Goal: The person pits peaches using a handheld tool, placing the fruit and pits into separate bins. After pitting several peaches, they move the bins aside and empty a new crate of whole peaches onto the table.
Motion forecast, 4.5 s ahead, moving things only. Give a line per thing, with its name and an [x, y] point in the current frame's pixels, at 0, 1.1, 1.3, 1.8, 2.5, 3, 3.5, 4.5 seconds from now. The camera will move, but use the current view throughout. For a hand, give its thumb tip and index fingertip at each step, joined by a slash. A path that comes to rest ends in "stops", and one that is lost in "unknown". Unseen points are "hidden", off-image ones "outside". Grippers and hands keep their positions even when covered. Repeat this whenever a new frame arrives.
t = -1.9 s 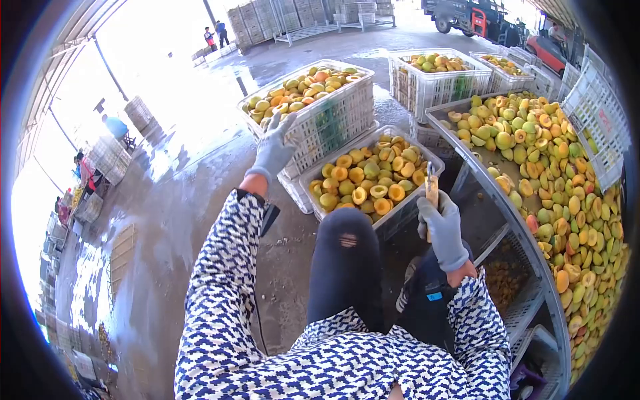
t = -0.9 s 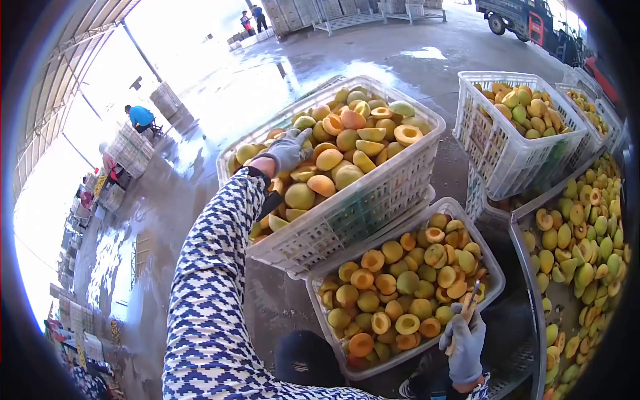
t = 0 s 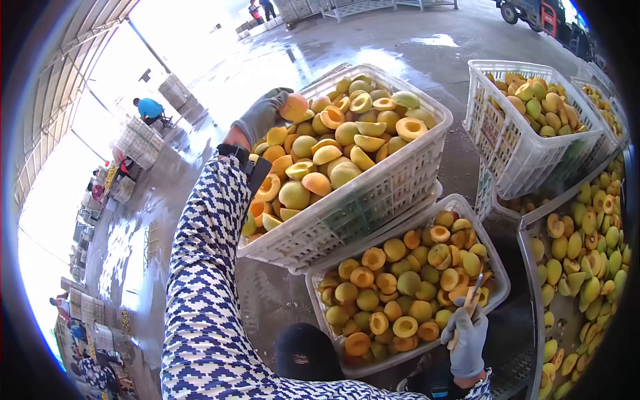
wooden-handled pitting tool: [468, 306] [469, 306] [465, 302] [462, 309] [463, 331] [464, 330] [466, 330] [487, 307]
pink-blushed peach half: [294, 107] [273, 129] hidden hidden hidden hidden hidden hidden
left hand: [285, 92]/[294, 93] [310, 142]/[301, 122] [302, 134]/[299, 122] [249, 132]/[245, 117] [261, 170]/[254, 150] [285, 201]/[279, 170] [400, 148]/[392, 123] [408, 111]/[405, 94]
right hand: [462, 310]/[457, 303] [460, 307]/[456, 302] [457, 303]/[454, 297] [459, 303]/[455, 298] [461, 327]/[457, 319] [454, 338]/[452, 329] [457, 335]/[455, 325] [477, 313]/[475, 303]

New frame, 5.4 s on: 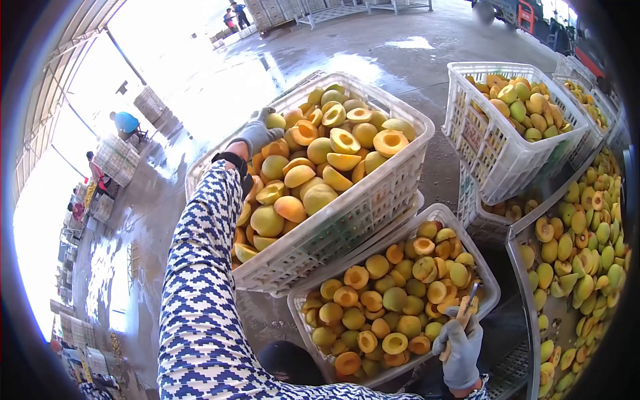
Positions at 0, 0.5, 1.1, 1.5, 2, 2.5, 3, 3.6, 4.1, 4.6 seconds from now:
wooden-handled pitting tool: [463, 316] [470, 322] [484, 353] [496, 388] [500, 386] [499, 398] outside [518, 390] [514, 399] [497, 398]
left hand: [280, 133]/[272, 112] [284, 128]/[269, 112] [319, 289]/[315, 241] [409, 278]/[401, 244] [434, 276]/[433, 245] [388, 346]/[403, 326] [436, 324]/[441, 304] [479, 315]/[483, 299] [368, 295]/[367, 280] [362, 323]/[370, 305]
right hand: [455, 320]/[451, 313] [462, 325]/[457, 318] [475, 356]/[472, 343] [491, 389]/[489, 377] [493, 390]/[487, 376] [498, 397]/[494, 386] outside/[510, 389] [511, 392]/[509, 379] outside/[510, 388] [494, 398]/[494, 385]

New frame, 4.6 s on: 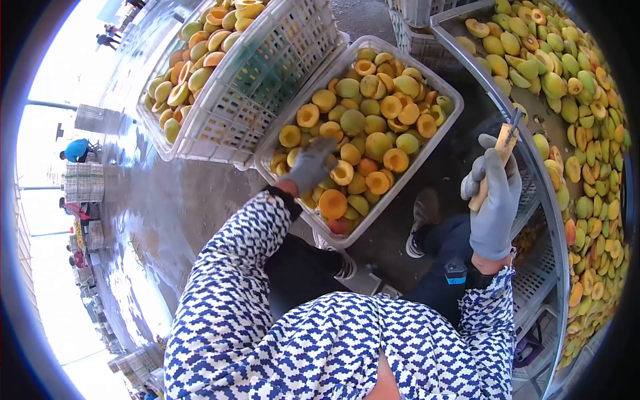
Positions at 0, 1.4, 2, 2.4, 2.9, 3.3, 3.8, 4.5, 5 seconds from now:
wooden-handled pitting tool: [501, 153] [478, 155] [444, 102] [445, 101] [463, 127] [457, 121] [449, 115] [465, 118] [480, 127]
yellow peach half: [329, 160] [150, 98] hidden hidden hidden hidden hidden hidden hidden
left hand: [330, 156]/[329, 134] [138, 89]/[150, 80] [188, 26]/[183, 26] [194, 37]/[186, 38] [169, 44]/[161, 51] [177, 38]/[174, 41] [191, 41]/[185, 36] [237, 8]/outside outside
right hand: [495, 148]/[485, 138] [474, 144]/[467, 136] [437, 92]/[435, 90] [442, 96]/[436, 94] [460, 118]/[453, 113] [451, 112]/[446, 108] [444, 109]/[439, 107] [461, 112]/[453, 109] [474, 121]/[468, 115]

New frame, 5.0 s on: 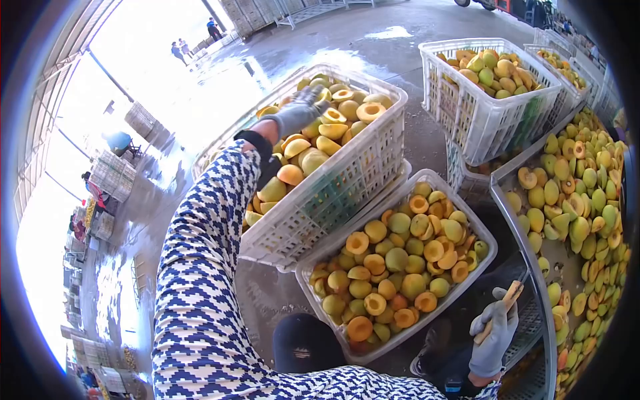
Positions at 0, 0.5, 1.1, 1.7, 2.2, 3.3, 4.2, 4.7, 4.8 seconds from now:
wooden-handled pitting tool: [505, 304] [504, 306] [499, 285] [505, 312] [508, 316] [508, 318] [498, 306] [493, 300] [487, 298]
yellow-green peach half: hidden hidden [262, 108] [226, 199] [227, 226] [239, 228] stops
left hand: [328, 108]/[318, 92] [338, 122]/[328, 110] [265, 110]/[259, 102] [219, 195]/[224, 182] [223, 222]/[230, 209] [255, 183]/[252, 171] [243, 141]/[234, 126] [289, 141]/[284, 128] [286, 141]/[283, 128]
right hand: [501, 301]/[499, 291] [505, 301]/[497, 294] [500, 278]/[492, 271] [507, 307]/[500, 296] [510, 312]/[503, 299] [507, 313]/[500, 302] unknown

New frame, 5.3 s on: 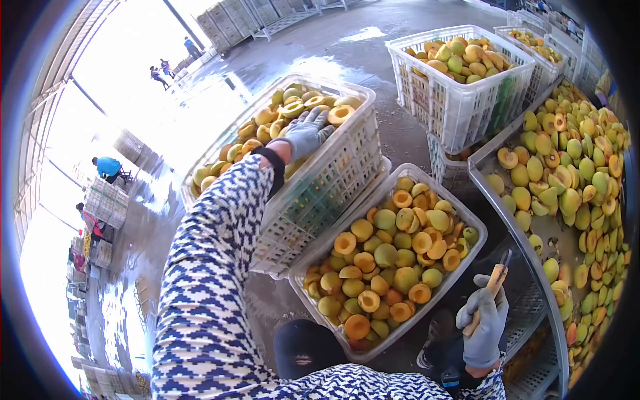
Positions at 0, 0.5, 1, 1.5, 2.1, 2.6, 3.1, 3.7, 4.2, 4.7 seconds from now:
wooden-handled pitting tool: [491, 290] [490, 296] [492, 298] [500, 272] [487, 244] [513, 273] [560, 319] [535, 342] [464, 320] [467, 315]
left hand: [331, 127]/[322, 113] [338, 118]/[325, 100] [352, 124]/[342, 111] [297, 103]/[280, 92] [294, 100]/[279, 95] [249, 88]/[252, 85] [359, 319]/[343, 289] [346, 322]/[327, 302] [344, 280]/[333, 262] [327, 271]/[325, 258]
right hand: [484, 290]/[479, 281] [485, 296]/[478, 289] [492, 298]/[484, 291] [497, 268]/[491, 265] [484, 241]/[478, 240] [510, 270]/[498, 265] [548, 323]/[554, 307] [522, 351]/[528, 334] [447, 324]/[451, 314] [451, 319]/[454, 310]

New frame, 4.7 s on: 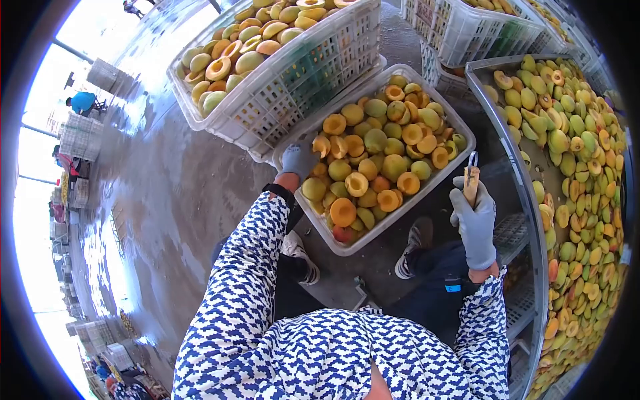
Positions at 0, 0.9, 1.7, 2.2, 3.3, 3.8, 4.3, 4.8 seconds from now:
wooden-handled pitting tool: [470, 191] [480, 193] [504, 199] [506, 204] [526, 207] [521, 187] [521, 187] [551, 174]
orange-red peach half: [342, 212] [342, 212] [342, 212] [345, 205] [368, 179] [382, 88] [384, 94] [384, 94]
left hand: [316, 150]/[314, 137] [318, 157]/[316, 147] [331, 183]/[322, 167] [352, 218]/[346, 191] [367, 180]/[362, 162] [378, 89]/[376, 90] [394, 121]/[390, 102] [337, 165]/[329, 148]
right hand: [454, 192]/[456, 184] [466, 190]/[467, 183] [494, 194]/[491, 187] [496, 200]/[493, 191] [516, 201]/[511, 192] [513, 183]/[504, 175] [507, 185]/[500, 176] [547, 177]/[551, 176]

